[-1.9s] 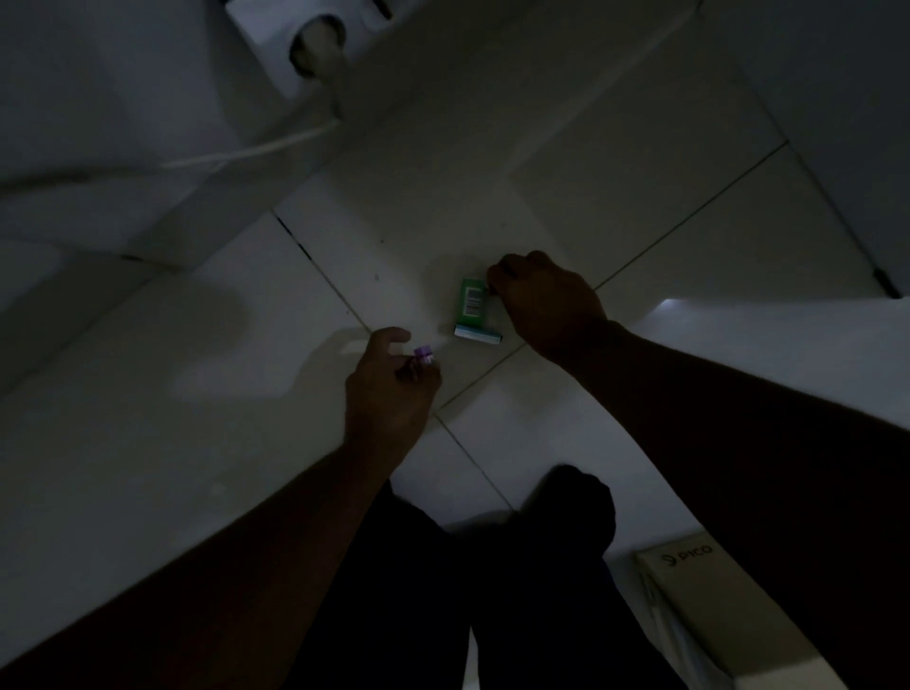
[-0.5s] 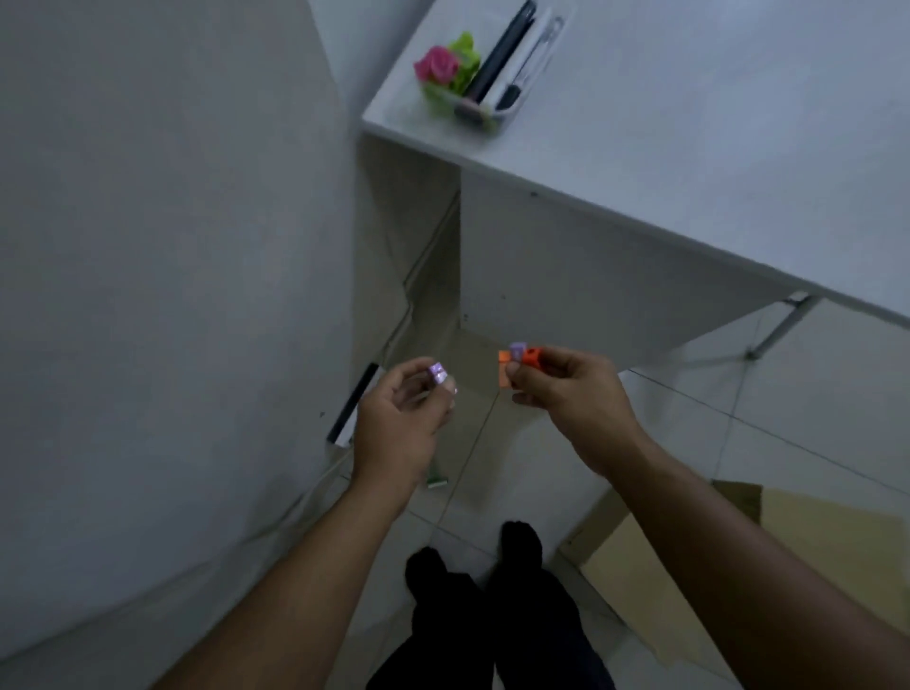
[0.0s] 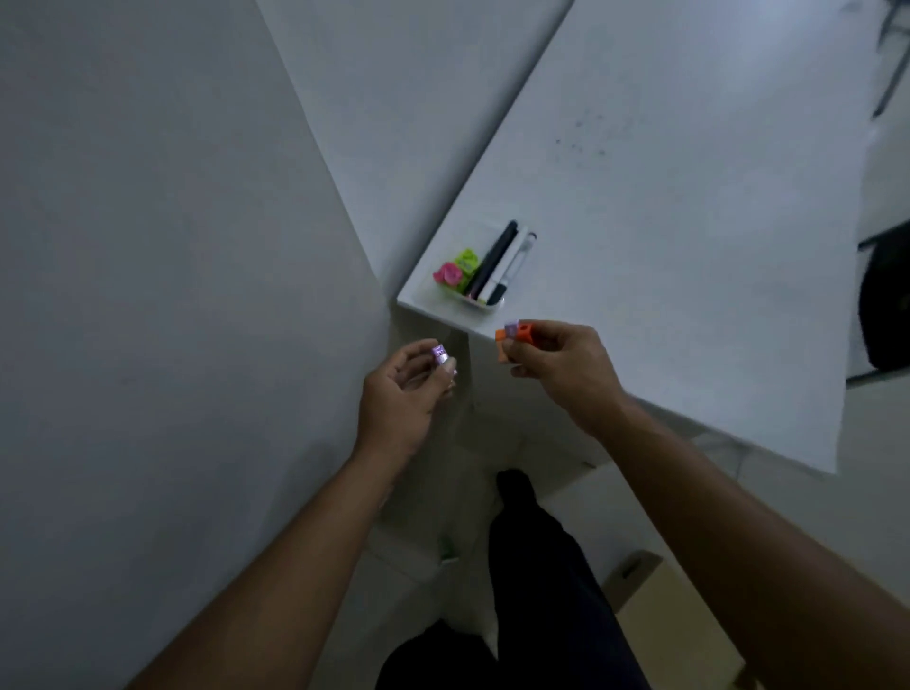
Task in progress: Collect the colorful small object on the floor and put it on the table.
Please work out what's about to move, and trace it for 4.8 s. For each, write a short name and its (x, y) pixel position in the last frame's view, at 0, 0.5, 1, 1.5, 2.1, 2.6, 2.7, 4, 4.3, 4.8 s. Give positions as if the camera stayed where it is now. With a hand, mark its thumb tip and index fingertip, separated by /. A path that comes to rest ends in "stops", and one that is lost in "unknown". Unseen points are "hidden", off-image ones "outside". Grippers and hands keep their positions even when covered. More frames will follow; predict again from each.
small purple eraser: (439, 353) (439, 265) (435, 256) (430, 237) (433, 233) (419, 239) (419, 241) (475, 220) (478, 228) (482, 232)
bunch of small orange and purple stationery: (512, 339) (491, 225) (476, 236) (478, 237) (480, 235) (457, 253) stops
left hand: (452, 367)/(445, 348) (450, 273)/(443, 257) (447, 263)/(435, 248) (442, 246)/(430, 233) (443, 236)/(429, 230) (429, 241)/(416, 232) (429, 246)/(415, 234) (473, 249)/(433, 233) (494, 277)/(445, 251) (504, 282)/(445, 258)
right hand: (507, 342)/(507, 326) (487, 220)/(485, 219) (473, 231)/(470, 237) (479, 227)/(474, 229) (475, 226)/(476, 225) (456, 247)/(453, 245) (454, 254)/(451, 250) (475, 223)/(479, 225) (482, 219)/(489, 226) (481, 227)/(481, 220)

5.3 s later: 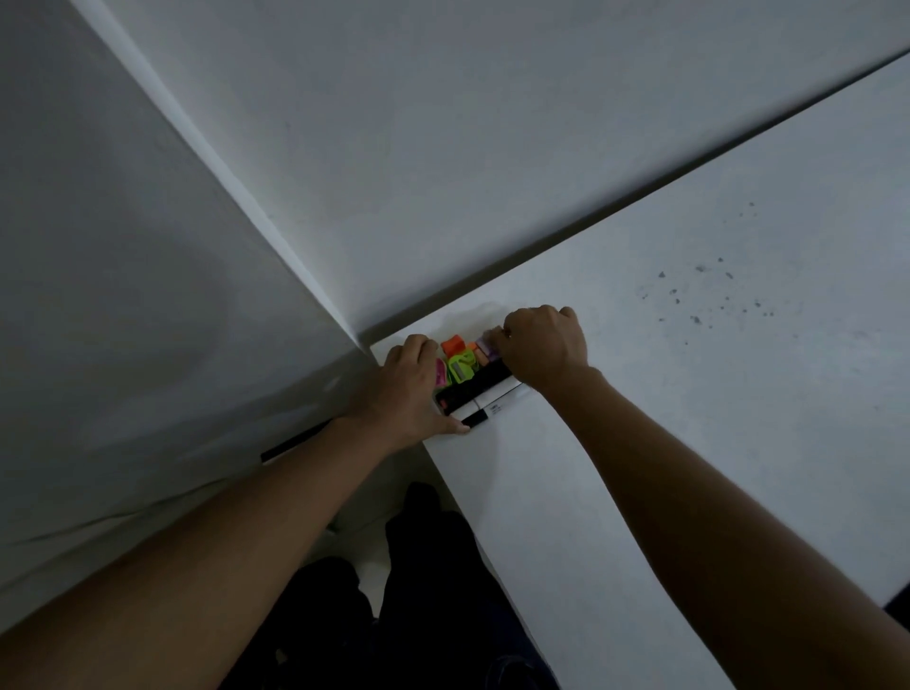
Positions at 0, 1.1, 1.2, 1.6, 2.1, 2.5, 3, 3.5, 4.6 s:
small green pack: (331, 514) (331, 514) (331, 514) (331, 514) (331, 514) (331, 514) (331, 515) (327, 514) (292, 608)
small teal and blue box: (329, 527) (329, 527) (329, 527) (329, 527) (329, 527) (329, 527) (333, 530) (332, 534) (291, 626)
left hand: (472, 427)/(440, 345) (358, 429)/(352, 390) (331, 447)/(328, 409) (218, 578)/(228, 544) (258, 562)/(262, 540) (296, 545)/(295, 531) (328, 517)/(335, 497) (332, 518)/(328, 510) (274, 624)/(296, 615)
right hand: (493, 324)/(514, 338) (408, 404)/(425, 410) (377, 432)/(397, 431) (299, 559)/(311, 554) (306, 589)/(321, 575) (321, 555)/(329, 545) (335, 534)/(344, 521) (340, 536)/(344, 535) (303, 627)/(306, 606)

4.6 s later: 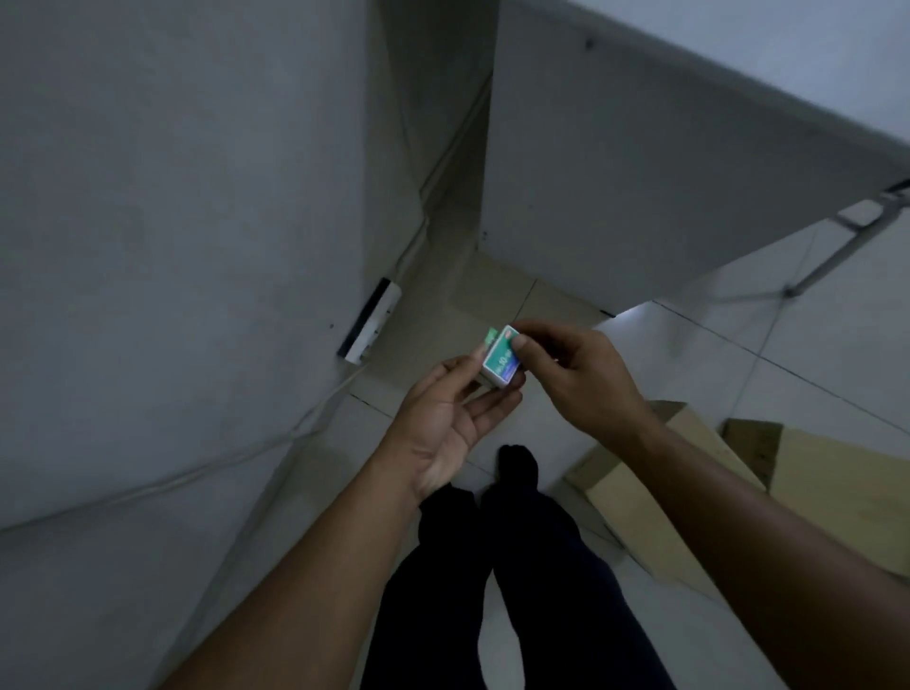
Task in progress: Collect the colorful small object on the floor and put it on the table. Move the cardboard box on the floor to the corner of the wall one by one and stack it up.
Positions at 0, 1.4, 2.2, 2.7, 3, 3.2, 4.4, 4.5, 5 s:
small teal and blue box: (503, 356) outside outside outside stops
left hand: (484, 355)/(498, 355) outside outside outside outside outside outside outside outside
right hand: (520, 337)/(505, 326) outside outside outside outside outside outside outside outside

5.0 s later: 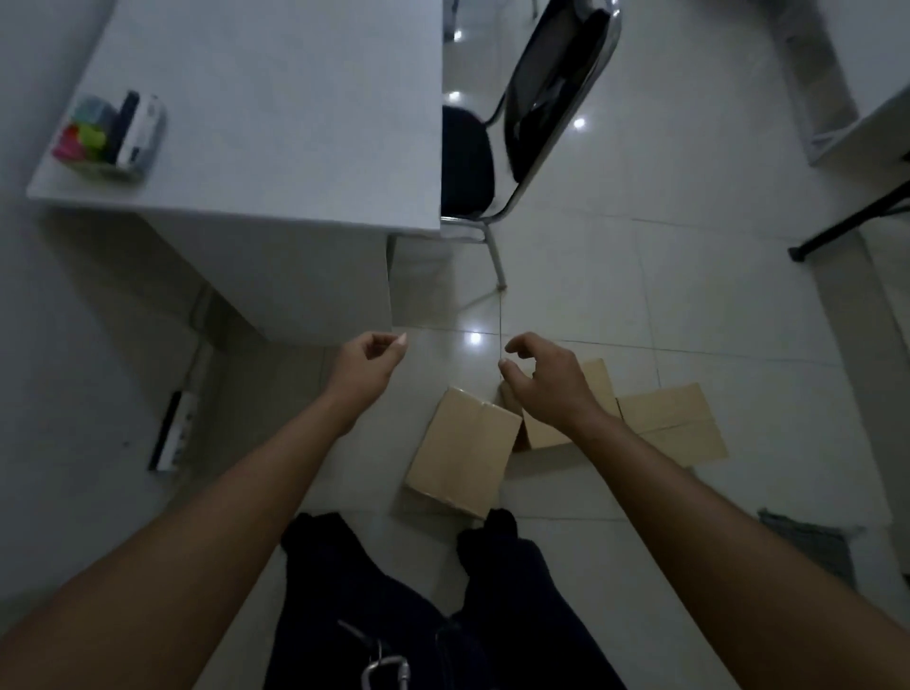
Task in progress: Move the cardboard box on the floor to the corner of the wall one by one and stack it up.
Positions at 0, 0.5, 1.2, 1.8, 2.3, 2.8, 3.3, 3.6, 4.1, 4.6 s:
cardboard box with black print: (464, 451) (464, 451) (456, 453) (450, 448) (407, 483) outside outside hidden hidden hidden
left hand: (406, 337)/(405, 345) (448, 439)/(451, 445) (455, 491)/(453, 496) (461, 492)/(457, 504) (410, 556)/(394, 568) outside unknown
right hand: (503, 361)/(506, 344) (529, 410)/(526, 404) (499, 434)/(496, 410) (486, 426)/(493, 405) (462, 452)/(463, 426) outside/(386, 646) outside unknown

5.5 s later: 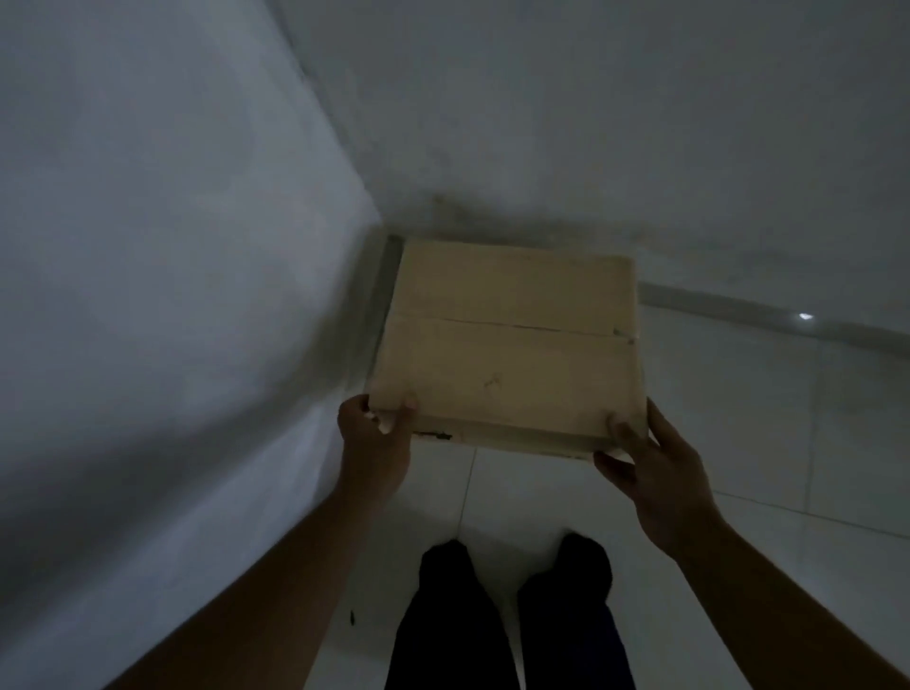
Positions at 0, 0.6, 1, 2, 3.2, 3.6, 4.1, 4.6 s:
cardboard box with black print: (509, 344) (452, 315) (453, 314) (707, 550) stops
left hand: (414, 395)/(375, 395) (437, 382)/(412, 376) (442, 376)/(416, 363) outside unknown
right hand: (616, 418)/(632, 390) (512, 378)/(533, 379) (520, 373)/(554, 369) outside unknown

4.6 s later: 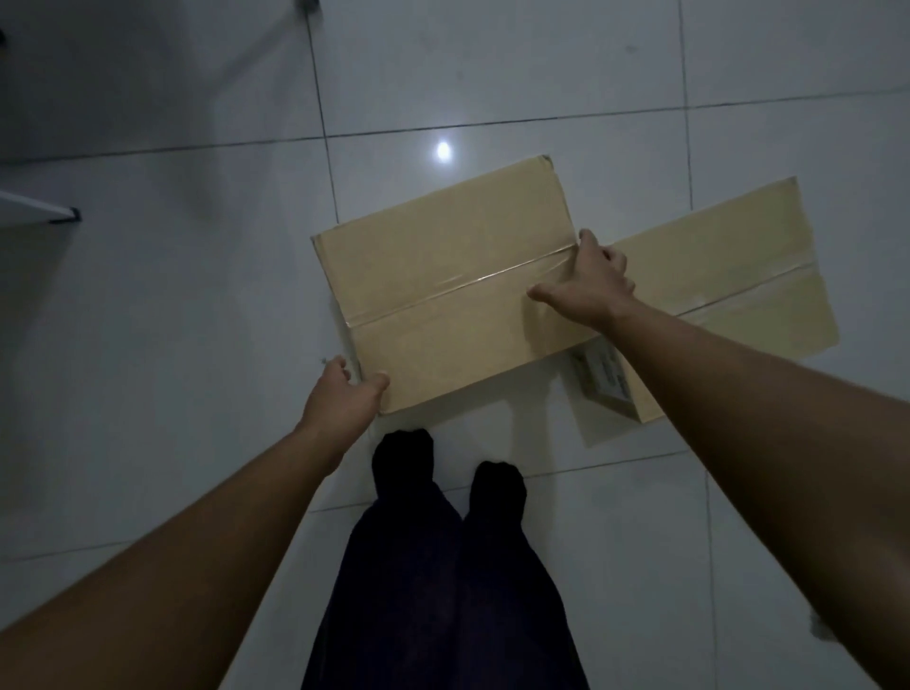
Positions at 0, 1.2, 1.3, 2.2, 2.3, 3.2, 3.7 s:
cardboard box with white label: (452, 285) hidden hidden hidden hidden hidden outside

